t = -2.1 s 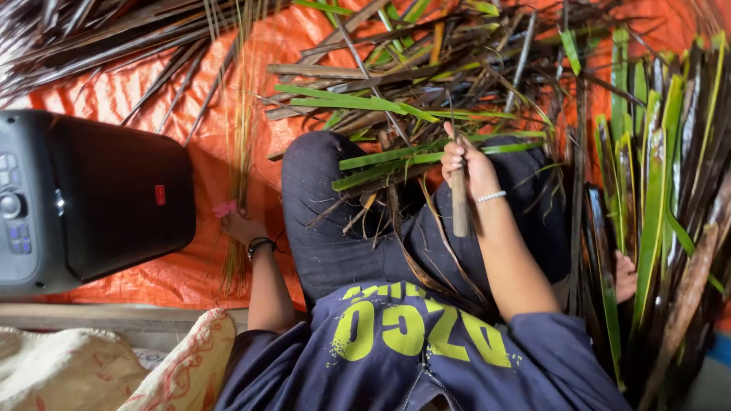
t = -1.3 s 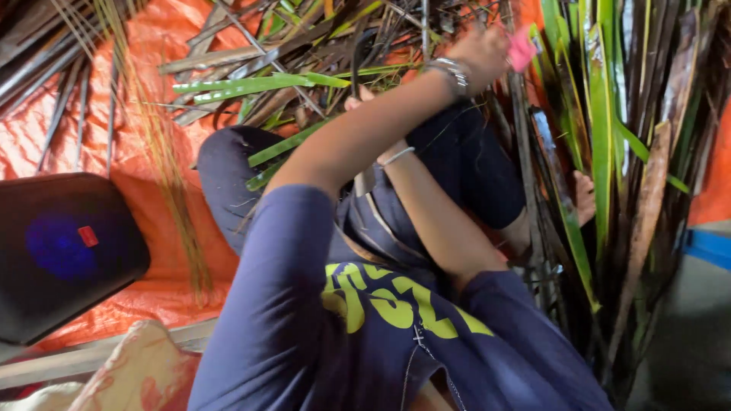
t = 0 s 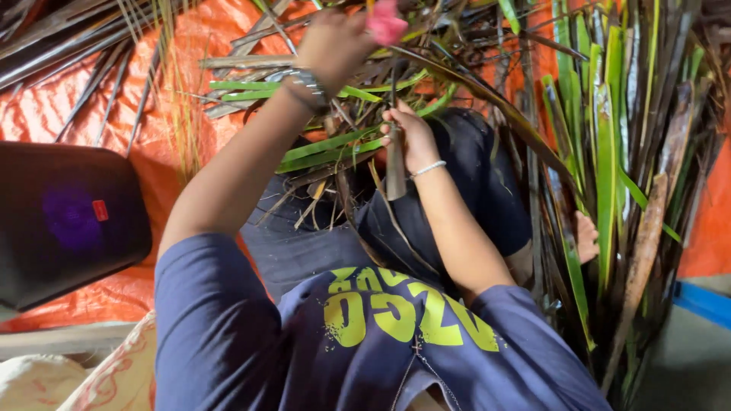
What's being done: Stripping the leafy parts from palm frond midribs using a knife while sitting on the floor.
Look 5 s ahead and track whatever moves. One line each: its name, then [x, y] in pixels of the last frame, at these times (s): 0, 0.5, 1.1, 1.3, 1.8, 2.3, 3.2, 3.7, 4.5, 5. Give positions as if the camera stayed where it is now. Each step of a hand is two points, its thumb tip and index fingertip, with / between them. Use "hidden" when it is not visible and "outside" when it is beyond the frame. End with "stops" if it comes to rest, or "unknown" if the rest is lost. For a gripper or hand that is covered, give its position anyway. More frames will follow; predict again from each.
curved knife with wooden handle: [394, 114] [401, 122] [357, 146] [350, 144] [343, 145] [338, 152] [334, 152] [331, 157] [341, 144] [413, 95]
palm leaflet with midrib: [503, 108] [270, 43] [331, 45] [320, 41] [357, 41] [404, 56] [407, 53] [436, 58] [415, 56] [410, 98]
left hand: [366, 46]/[368, 47] [246, 146]/[251, 135] [320, 138]/[317, 115] [311, 136]/[309, 116] [321, 145]/[323, 133] [335, 151]/[333, 134] [335, 154]/[324, 130] [337, 160]/[334, 146] [333, 158]/[334, 148] [267, 177]/[272, 162]
right hand: [390, 109]/[386, 101] [402, 109]/[398, 96] [367, 165]/[358, 121] [363, 168]/[351, 126] [357, 164]/[339, 156] [349, 160]/[331, 144] [348, 163]/[334, 149] [351, 172]/[336, 166] [356, 162]/[353, 176] [415, 105]/[415, 116]

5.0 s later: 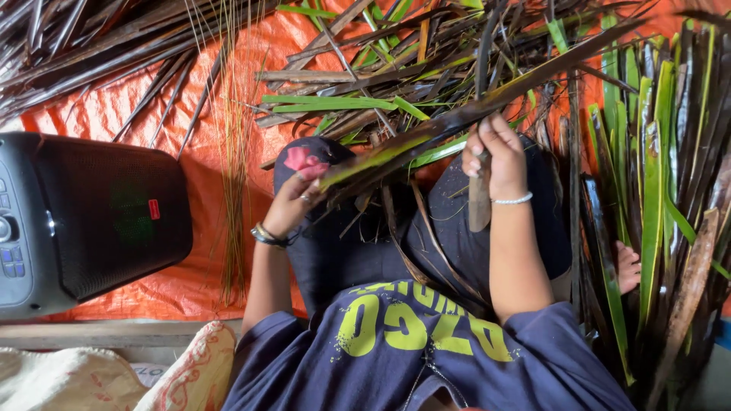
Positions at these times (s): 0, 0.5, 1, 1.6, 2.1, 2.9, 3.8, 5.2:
curved knife with wooden handle: [481, 108] [580, 64] [638, 44] [435, 99] [389, 142] [391, 154] [380, 170] [552, 109]
palm leaflet with midrib: [474, 112] [443, 87] [183, 83] [369, 20] [443, 46] [452, 74] [449, 82] [442, 118]
left hand: [319, 180]/[324, 166] [270, 176]/[275, 171] [150, 176]/[157, 173] [357, 102]/[355, 96] [381, 140]/[382, 134] [383, 156]/[384, 171] [378, 170]/[386, 177] [260, 189]/[278, 184]
right hand: [482, 118]/[481, 129] [588, 36]/[588, 7] [645, 22]/[646, 28] [429, 109]/[426, 99] [395, 151]/[394, 119] [404, 174]/[392, 139] [400, 194]/[388, 159] [550, 119]/[574, 75]

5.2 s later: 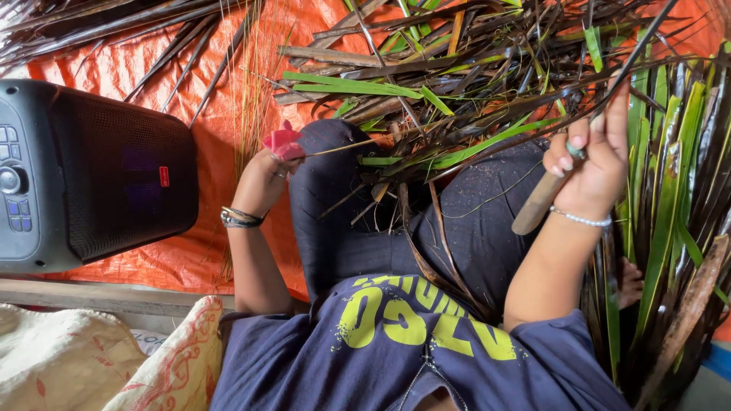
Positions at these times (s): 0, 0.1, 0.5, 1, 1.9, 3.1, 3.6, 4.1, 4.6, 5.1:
curved knife with wooden handle: [594, 114] [623, 112] [680, 111] [721, 155] [403, 186] [416, 163] [416, 164] [407, 170] [413, 165] [479, 128]
palm leaflet with midrib: [480, 112] [480, 109] [483, 103] [227, 55] [470, 55] [552, 88] [540, 88] [522, 92] [524, 82] [515, 91]
left hand: [282, 165]/[301, 162] [267, 164]/[290, 149] [231, 165]/[247, 159] [194, 164]/[201, 150] [407, 154]/[406, 133] [415, 169]/[414, 147] [410, 171]/[411, 154] [403, 174]/[410, 181] [396, 170]/[397, 178] [372, 167]/[376, 178]
right hand: [591, 124]/[622, 82] [613, 122]/[654, 78] [672, 107]/[728, 52] outside [422, 212]/[406, 206] [424, 186]/[419, 143] [426, 190]/[419, 146] [422, 199]/[415, 157] [419, 189]/[417, 149] [478, 148]/[481, 106]

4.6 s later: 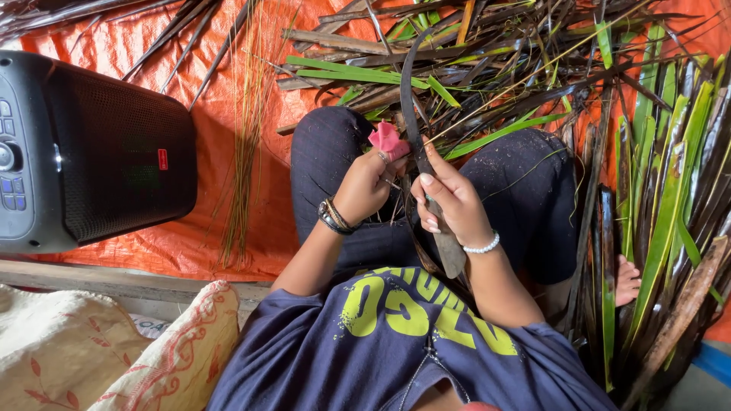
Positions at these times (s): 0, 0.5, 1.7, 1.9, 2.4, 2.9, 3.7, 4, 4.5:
curved knife with wooden handle: [419, 154] [488, 118] [553, 77] [632, 65] outside outside [438, 78] [436, 76] [439, 82]
palm leaflet with midrib: [537, 71] [527, 81] [527, 88] [520, 70] [496, 75] outside [502, 19] [501, 20] [509, 13]
left hand: [401, 159]/[402, 168] [376, 156]/[381, 167] [358, 144]/[365, 150] [334, 147]/[342, 152] [250, 139]/[257, 131] [306, 84]/[309, 75] [436, 77]/[433, 77] [430, 75]/[433, 79] [428, 76]/[427, 85]
right hand: [425, 179]/[424, 138] [487, 138]/[491, 95] [558, 95]/[571, 39] [633, 71]/[655, 13] outside [662, 16]/outside [444, 83]/[443, 50] [443, 87]/[437, 56] [446, 88]/[438, 60]

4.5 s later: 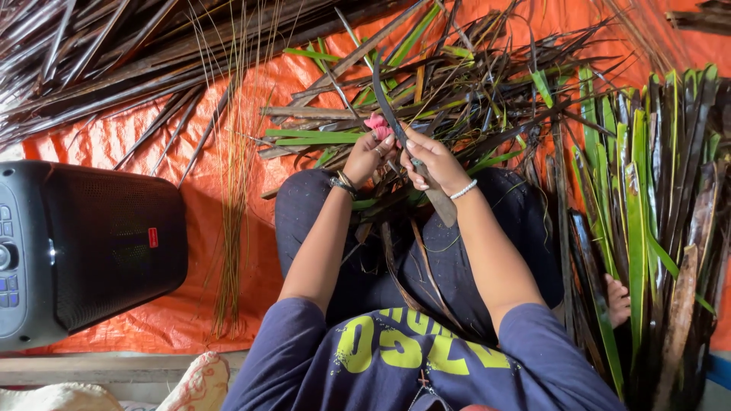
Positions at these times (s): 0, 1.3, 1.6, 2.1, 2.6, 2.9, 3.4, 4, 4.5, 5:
curved knife with wooden handle: [402, 139] [491, 116] [502, 111] [573, 113] [544, 100] [450, 115] [395, 157] [398, 158] [410, 149] [391, 161]
palm leaflet with midrib: [451, 78] [386, 136] [363, 148] [232, 88] [281, 48] [399, 51] [429, 74] [433, 85] [444, 90] [431, 98]
left hand: [393, 134]/[393, 141] [240, 189]/[244, 190] [198, 202]/[202, 206] [206, 192]/[208, 198] [265, 150]/[266, 139] [376, 145]/[376, 136] [386, 149]/[388, 145] [385, 148]/[391, 143] [376, 167]/[387, 160] [360, 182]/[371, 181]
right hand: [408, 144]/[398, 121] [491, 110]/[486, 89] [503, 107]/[497, 87] [582, 105]/[584, 90] [550, 88]/[541, 83] [454, 130]/[450, 117] [403, 162]/[393, 136] [406, 161]/[391, 137] [421, 154]/[404, 130] [407, 169]/[386, 145]

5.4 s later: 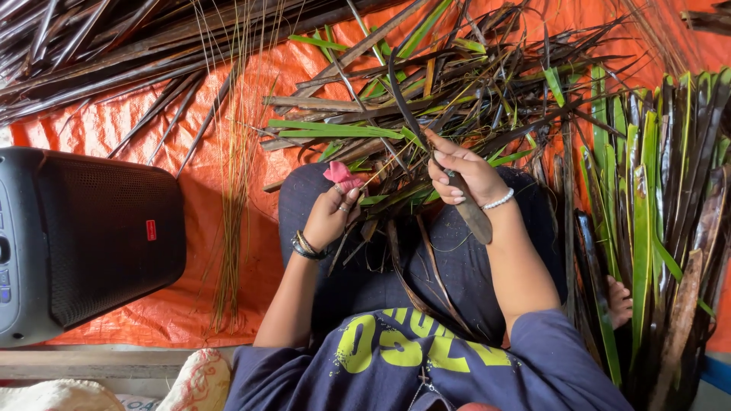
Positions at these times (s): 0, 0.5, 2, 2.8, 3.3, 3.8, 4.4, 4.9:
curved knife with wooden handle: [428, 146] [514, 105] [403, 191] [424, 190] [408, 208] [469, 148] [473, 145] [483, 138]
palm leaflet with midrib: [457, 103] [445, 121] [469, 84] [473, 91] [467, 103] [490, 107] [490, 110] [479, 117]
left hand: [357, 190]/[366, 188] [316, 209]/[325, 212] [391, 189]/[401, 196] [385, 207]/[398, 215] [386, 204]/[400, 209] [377, 216]/[388, 227] [365, 219]/[375, 231] [340, 222]/[347, 228]
right hand: [439, 157]/[420, 129] [517, 107]/[509, 68] [425, 204]/[401, 180] [442, 202]/[411, 175] [427, 216]/[399, 190] [482, 163]/[452, 129] [487, 163]/[463, 123] [496, 152]/[472, 113]

